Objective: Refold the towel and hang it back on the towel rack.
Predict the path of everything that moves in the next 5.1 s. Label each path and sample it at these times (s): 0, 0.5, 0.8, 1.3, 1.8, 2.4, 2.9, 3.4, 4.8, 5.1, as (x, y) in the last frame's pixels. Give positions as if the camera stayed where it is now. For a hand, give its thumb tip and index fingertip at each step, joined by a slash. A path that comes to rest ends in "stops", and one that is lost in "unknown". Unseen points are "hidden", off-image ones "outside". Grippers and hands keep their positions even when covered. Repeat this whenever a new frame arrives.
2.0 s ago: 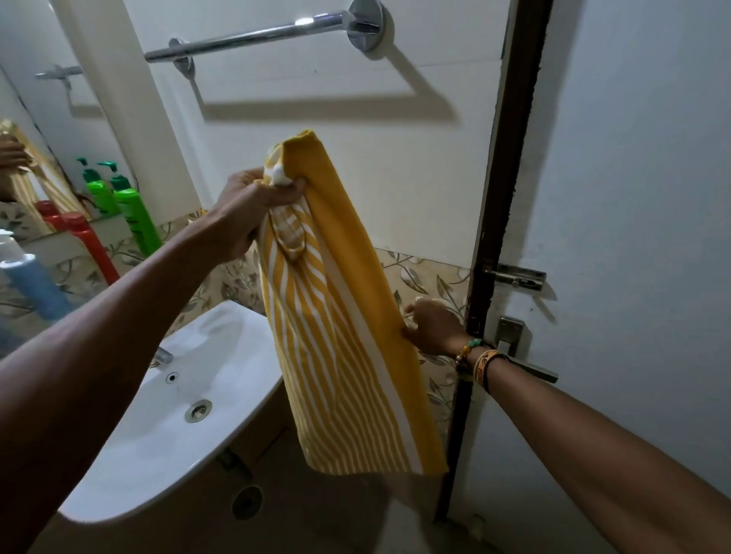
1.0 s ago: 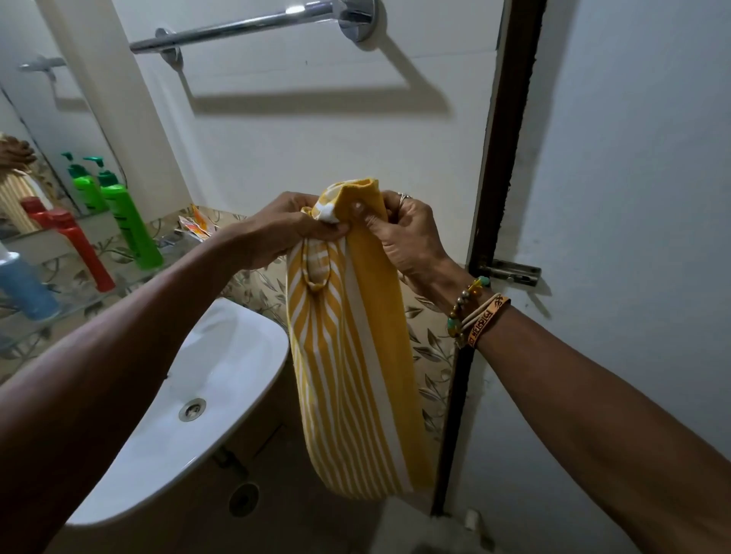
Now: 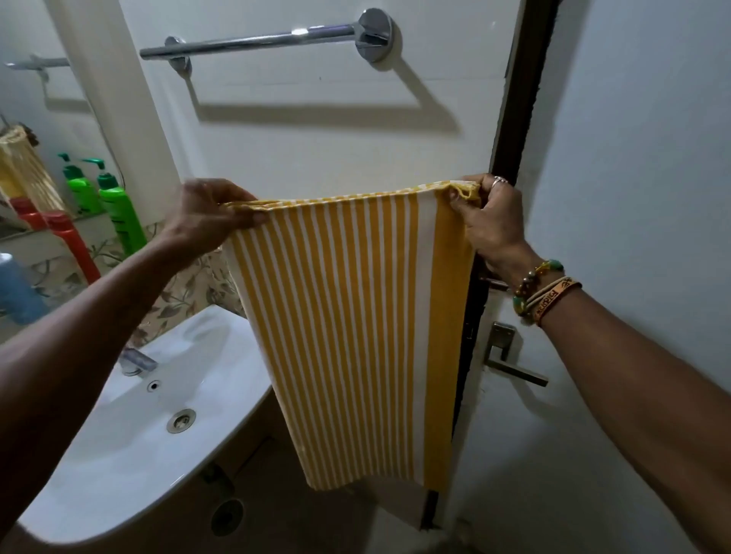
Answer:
yellow and white striped towel: (360, 326) (339, 314) (318, 307) (326, 296) (330, 255) (284, 235) (263, 194) (253, 143) (266, 180) (253, 174)
left hand: (267, 218)/(256, 204) (228, 177)/(221, 175) (198, 166)/(187, 180) (234, 177)/(241, 182) (242, 158)/(247, 163) (213, 130)/(200, 151) (200, 88)/(206, 96) outside (217, 27)/(217, 51) (209, 27)/(210, 44)
right hand: (444, 191)/(451, 185) (450, 185)/(444, 184) (435, 161)/(439, 157) (444, 148)/(444, 158) (427, 142)/(430, 150) (378, 121)/(386, 127) (334, 73)/(335, 68) outside (301, 3)/(320, 31) (297, 1)/(319, 33)

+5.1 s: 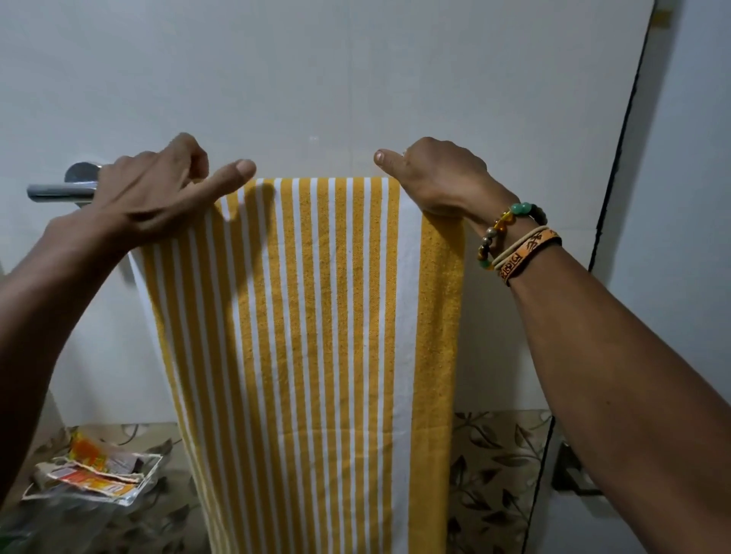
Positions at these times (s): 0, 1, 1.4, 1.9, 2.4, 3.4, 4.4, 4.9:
yellow and white striped towel: (314, 368) (316, 374) (306, 371) (314, 361) (308, 369) (311, 351) (298, 330) (297, 331)
left hand: (241, 165)/(200, 180) (232, 174)/(215, 186) (208, 183)/(187, 181) (233, 193)/(190, 186) (231, 160)/(192, 178) (220, 187)/(175, 199) (206, 198)/(166, 175) unknown
right hand: (380, 146)/(418, 184) (340, 172)/(407, 201) (370, 200)/(400, 171) (343, 185)/(401, 201) (357, 146)/(406, 193) (336, 190)/(398, 203) (352, 184)/(395, 181) unknown

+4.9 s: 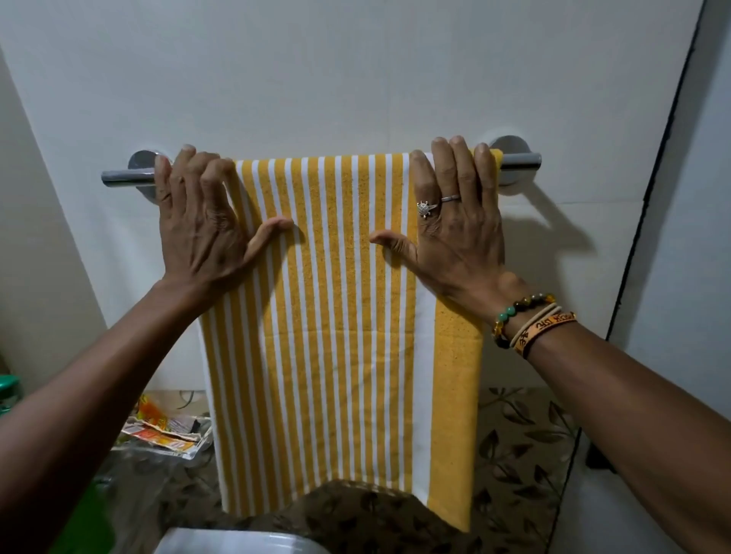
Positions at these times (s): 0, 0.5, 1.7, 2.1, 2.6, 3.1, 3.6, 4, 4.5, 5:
yellow and white striped towel: (339, 304) (338, 304) (334, 303) (332, 301) (330, 296) (329, 291) (320, 281) (322, 282) (319, 290) (327, 275)

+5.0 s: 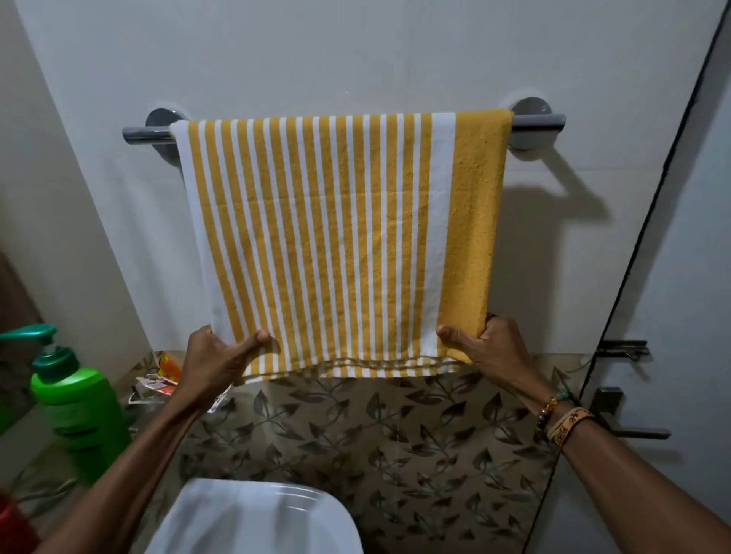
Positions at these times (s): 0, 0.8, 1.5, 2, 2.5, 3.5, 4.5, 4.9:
yellow and white striped towel: (343, 240) (339, 238) (339, 236) (334, 236) (330, 243) (377, 241) (402, 256) (420, 257)
left hand: (269, 331)/(250, 344) (263, 340)/(250, 333) (273, 345)/(247, 331) (271, 347)/(250, 354) (248, 336)/(213, 338) (325, 344)/(257, 338) (423, 415)/(398, 406) (511, 369)/(475, 369)
right hand: (442, 332)/(474, 353) (438, 329)/(470, 353) (438, 347)/(458, 354) (437, 349)/(447, 342) (465, 346)/(468, 335) (522, 275)/(471, 296) (493, 307)/(472, 311) (491, 318)/(470, 303)

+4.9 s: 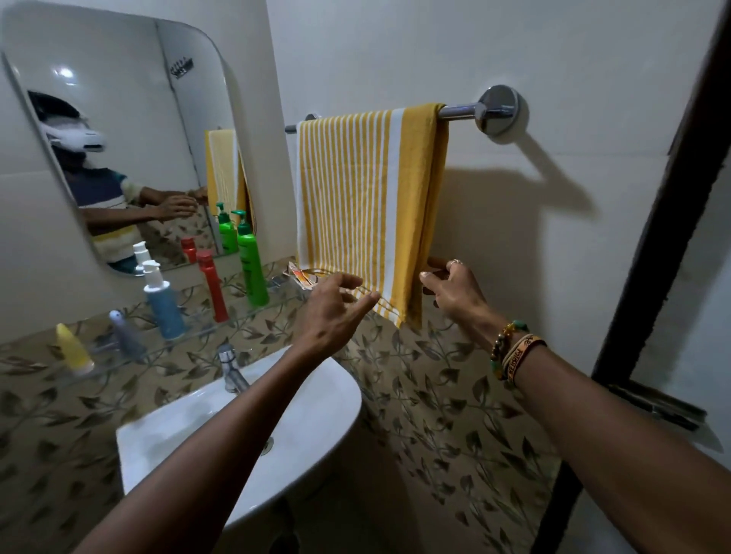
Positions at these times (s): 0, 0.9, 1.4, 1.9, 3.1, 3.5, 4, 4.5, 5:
left hand: (379, 291)/(362, 284) (381, 278)/(384, 271) (400, 275)/(391, 281) (387, 287)/(390, 281) (409, 278)/(397, 273) (403, 278)/(414, 282) (407, 277)/(404, 279) (412, 293)/(414, 292) (418, 306)/(418, 306)
right hand: (424, 272)/(428, 261) (425, 285)/(413, 272) (444, 288)/(420, 263) (415, 279)/(415, 294) (419, 290)/(421, 286) (414, 283)/(409, 288) (418, 291)/(415, 289) (429, 261)/(419, 276) (415, 277)/(424, 300)

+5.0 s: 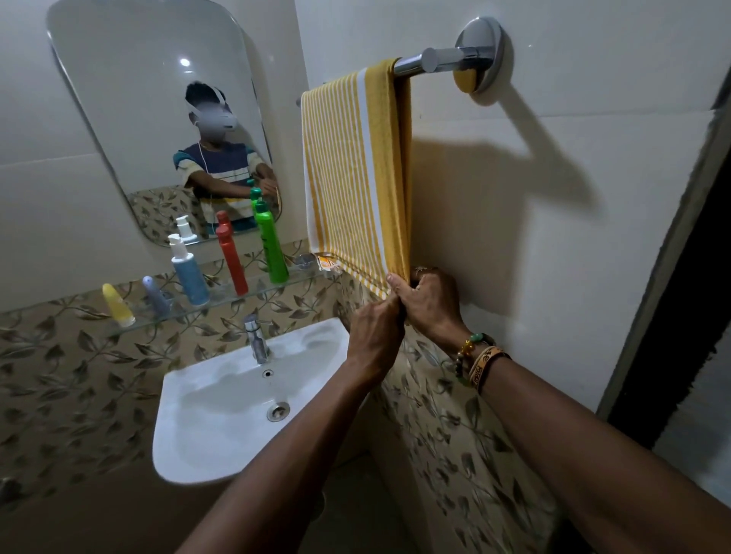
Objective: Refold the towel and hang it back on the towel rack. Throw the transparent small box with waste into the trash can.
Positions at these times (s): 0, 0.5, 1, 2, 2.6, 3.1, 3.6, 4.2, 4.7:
yellow and white striped towel: (360, 177) (359, 179) (360, 182) (364, 179) (296, 169) (334, 177) (334, 174) (323, 182) (323, 182)
left hand: (392, 305)/(396, 305) (396, 307)/(372, 286) (329, 204)/(309, 198) (334, 204)/(338, 220) (303, 137)/(291, 114) (322, 96)/(334, 87) (322, 96)/(330, 92) (317, 147)/(305, 103) (250, 192)/(225, 155)
right hand: (390, 273)/(402, 300) (370, 263)/(397, 257) (372, 169)/(446, 149) (366, 239)/(421, 253) (302, 126)/(322, 95) (334, 97)/(377, 62) (348, 97)/(397, 55) (314, 129)/(330, 45) (277, 176)/(303, 125)

